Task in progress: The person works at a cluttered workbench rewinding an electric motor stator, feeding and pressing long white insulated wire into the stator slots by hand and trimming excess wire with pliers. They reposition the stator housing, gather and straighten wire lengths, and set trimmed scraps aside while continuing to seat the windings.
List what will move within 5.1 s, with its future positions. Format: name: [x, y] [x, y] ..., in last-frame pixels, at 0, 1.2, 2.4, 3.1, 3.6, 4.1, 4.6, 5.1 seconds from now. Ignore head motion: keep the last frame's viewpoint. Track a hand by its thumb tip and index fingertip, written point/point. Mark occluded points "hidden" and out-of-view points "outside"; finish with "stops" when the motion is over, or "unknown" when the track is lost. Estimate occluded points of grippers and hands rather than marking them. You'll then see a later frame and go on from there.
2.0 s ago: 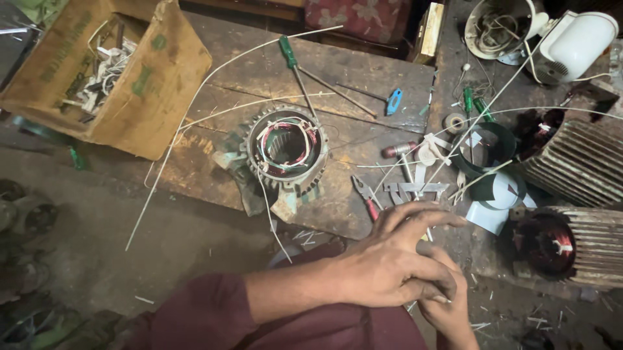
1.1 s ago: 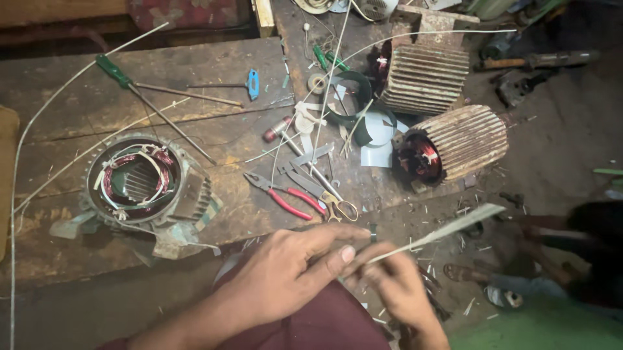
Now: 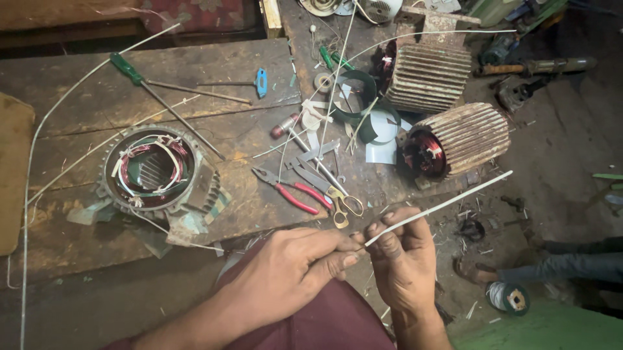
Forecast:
thick white insulating sleeve: [438, 207] [327, 197] [217, 238] [145, 276] [77, 214] [44, 231] stops
thin copper lead wire: [202, 247] [251, 228] hidden [285, 288] [285, 256] [239, 231] [220, 208] [240, 210]
left hand: [351, 261]/[355, 248] [228, 227]/[229, 204] [224, 241]/[223, 211] [244, 260]/[241, 253] [168, 257]/[169, 249] [208, 236]/[199, 239] [191, 220]/[180, 236] [197, 216]/[190, 220]
right hand: [382, 235]/[390, 221] [308, 215]/[310, 203] [278, 239]/[286, 213] [373, 285]/[371, 268] [330, 264]/[326, 253] [265, 227]/[267, 226] [245, 198]/[244, 187] [271, 206]/[270, 199]

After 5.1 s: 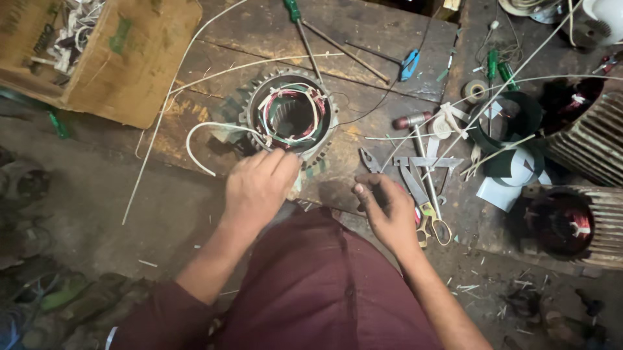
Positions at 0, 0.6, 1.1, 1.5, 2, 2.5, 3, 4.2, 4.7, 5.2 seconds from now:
thick white insulating sleeve: [200, 126] [209, 113] [274, 139] [300, 152] [305, 144] [304, 145] [324, 156] [326, 155] [297, 142] [297, 142]
thin copper lead wire: [331, 180] [319, 151] [346, 165] [357, 200] [372, 216] [367, 206] hidden hidden hidden hidden
left hand: [295, 168]/[289, 170] [305, 147]/[295, 143] [265, 142]/[262, 121] [291, 150]/[286, 141] [270, 151]/[282, 145] [275, 157]/[290, 148] [336, 89]/[328, 73] [330, 135]/[330, 122] [321, 151]/[311, 140] [320, 187]/[329, 184]
right hand: [358, 189]/[359, 181] [326, 160]/[335, 151] [379, 199]/[382, 185] [384, 239]/[388, 229] [405, 261]/[408, 252] [387, 240]/[393, 235] [360, 145]/[373, 105] [341, 170]/[341, 168] [345, 183]/[345, 176] [403, 152]/[393, 136]

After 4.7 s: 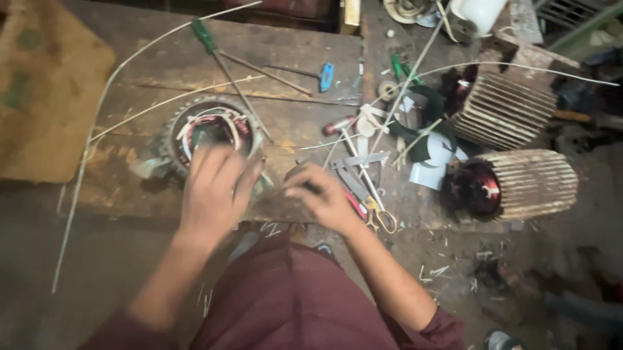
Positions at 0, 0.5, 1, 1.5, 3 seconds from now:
thin white insulating sleeve: [332, 151] [329, 160] [326, 171] [321, 186] [342, 190]
left hand: [258, 169]/[246, 161] [266, 204]/[275, 200] [287, 203]/[282, 187] [287, 176]/[294, 176] [323, 200]/[324, 187]
right hand: [290, 195]/[289, 189] [342, 156]/[329, 143] [357, 154]/[360, 137] [363, 204]/[362, 193] [357, 210]/[367, 201]

